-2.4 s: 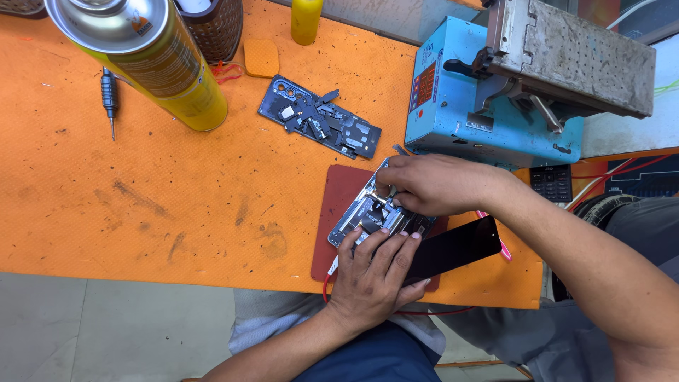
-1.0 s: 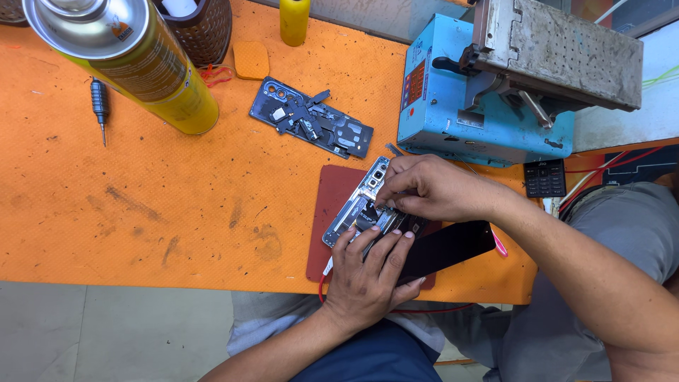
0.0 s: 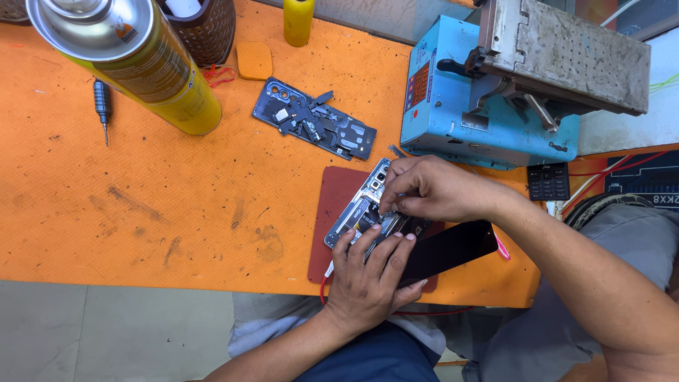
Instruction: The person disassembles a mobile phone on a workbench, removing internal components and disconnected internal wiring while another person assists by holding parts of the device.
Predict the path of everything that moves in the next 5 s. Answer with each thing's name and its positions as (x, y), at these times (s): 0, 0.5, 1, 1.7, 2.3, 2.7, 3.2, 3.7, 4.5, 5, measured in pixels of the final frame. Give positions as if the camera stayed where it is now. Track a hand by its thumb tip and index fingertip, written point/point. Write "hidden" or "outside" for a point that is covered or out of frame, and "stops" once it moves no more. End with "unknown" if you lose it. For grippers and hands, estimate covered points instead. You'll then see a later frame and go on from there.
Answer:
right hand: (396, 211)/(385, 213) (390, 204)/(378, 196) (389, 209)/(379, 199) (389, 207)/(380, 204) (393, 210)/(367, 201) (398, 205)/(388, 200) (396, 207)/(385, 203) (399, 210)/(387, 203) (408, 218)/(387, 205) (457, 222)/(451, 195)

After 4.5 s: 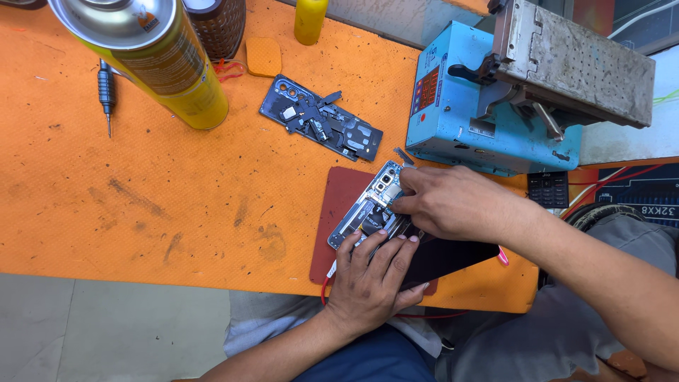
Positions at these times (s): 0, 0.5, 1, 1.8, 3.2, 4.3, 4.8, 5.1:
opened foldable phone: (380, 219) (384, 216) (393, 224) (405, 233) (409, 232) (405, 227) stops
black phone display panel: (445, 257) (439, 254) (426, 262) (422, 261) (435, 251) (432, 249) hidden hidden
left hand: (426, 286)/(410, 240) (424, 286)/(406, 238) (425, 289)/(414, 241) (367, 257)/(373, 228) (382, 269)/(373, 224) (380, 268)/(374, 224) (373, 267)/(375, 223) (371, 260)/(377, 224)
right hand: (416, 222)/(395, 207) (467, 228)/(463, 200) (450, 274)/(435, 228) (450, 272)/(435, 228) (434, 303)/(433, 285) (420, 285)/(409, 267) (420, 273)/(453, 222) (429, 261)/(453, 223)

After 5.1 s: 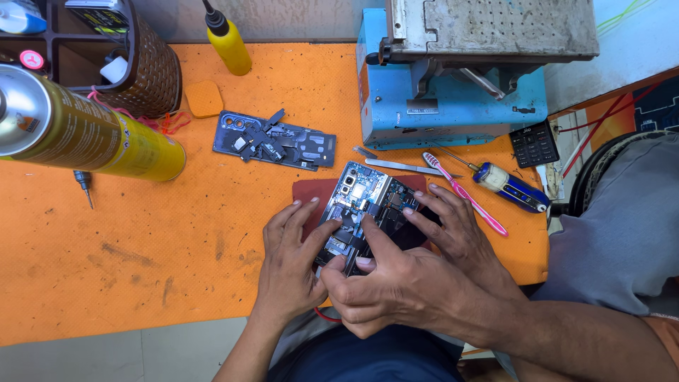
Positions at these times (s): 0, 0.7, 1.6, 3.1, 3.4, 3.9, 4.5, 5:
left hand: (342, 260)/(338, 225) (343, 259)/(338, 225) (351, 245)/(348, 206) (367, 258)/(367, 221) (354, 258)/(347, 224) (354, 262)/(346, 235) (380, 283)/(367, 241) (383, 290)/(367, 250)
right hand: (404, 245)/(410, 204) (405, 240)/(409, 209) (414, 245)/(414, 213) (437, 234)/(408, 211) (438, 230)/(413, 208) (421, 245)/(415, 208) (447, 222)/(455, 190) (421, 208)/(420, 191)

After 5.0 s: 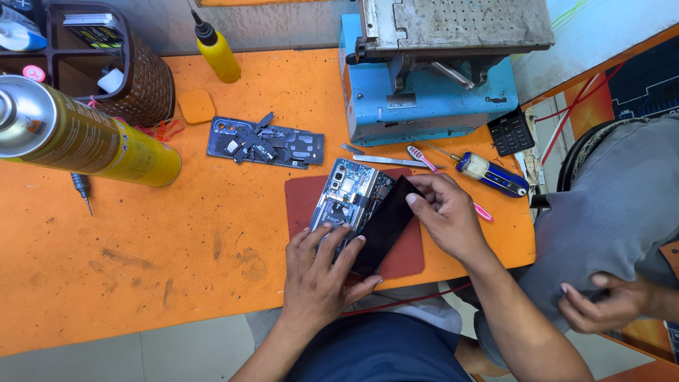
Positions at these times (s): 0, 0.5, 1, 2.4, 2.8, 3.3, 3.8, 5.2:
left hand: (377, 279)/(359, 240) (380, 281)/(353, 236) (375, 276)/(346, 237) (358, 233)/(349, 200) (359, 230)/(342, 202) (382, 242)/(364, 213) (392, 225)/(379, 192) (343, 212)/(318, 172)
right hand: (409, 198)/(408, 183) (406, 194)/(402, 176) (401, 193)/(397, 170) (422, 195)/(412, 183) (422, 194)/(411, 182) (424, 197)/(416, 184) (424, 197)/(416, 184) (392, 196)/(389, 175)

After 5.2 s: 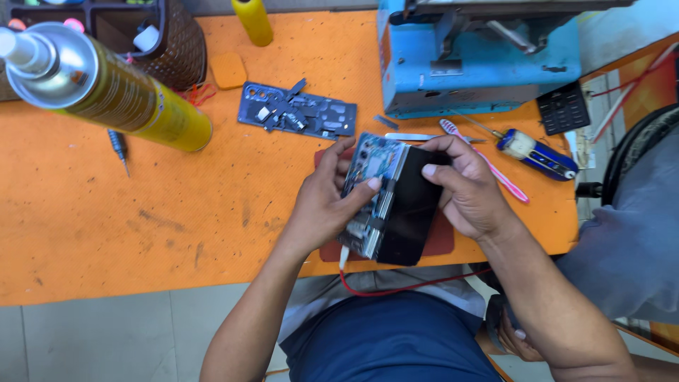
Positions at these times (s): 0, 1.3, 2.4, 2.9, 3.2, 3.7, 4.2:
opened foldable phone: (386, 198) (340, 187) (329, 180) (329, 177) (330, 176) (345, 188) (364, 207)
black phone display panel: (413, 207) (363, 167) (351, 156) (352, 156) (352, 155) (371, 173) (396, 199)
red charging cable with white plug: (387, 293) (387, 293) (372, 244) (366, 239) (363, 240) (394, 285) (394, 285)
left hand: (375, 184)/(350, 142) (277, 171)/(326, 160) (260, 177)/(302, 155) (263, 176)/(308, 156) (267, 175)/(310, 155) (278, 177)/(320, 162) (301, 174)/(347, 167)
right hand: (427, 171)/(426, 149) (415, 245)/(418, 235) (370, 246)/(368, 238) (366, 241)/(364, 235) (361, 241)/(360, 236) (411, 251)/(402, 240) (411, 206)/(397, 194)

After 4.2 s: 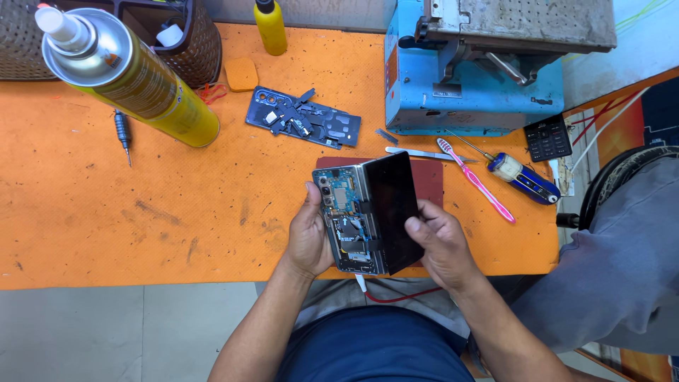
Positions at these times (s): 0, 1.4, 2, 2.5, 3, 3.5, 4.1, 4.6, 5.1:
left hand: (307, 181)/(352, 178) (357, 210)/(359, 194) (362, 207)/(354, 181) (358, 216)/(350, 185) (356, 218)/(349, 186) (360, 219)/(349, 188) (358, 218)/(348, 189) (360, 215)/(341, 178) (362, 215)/(342, 179)

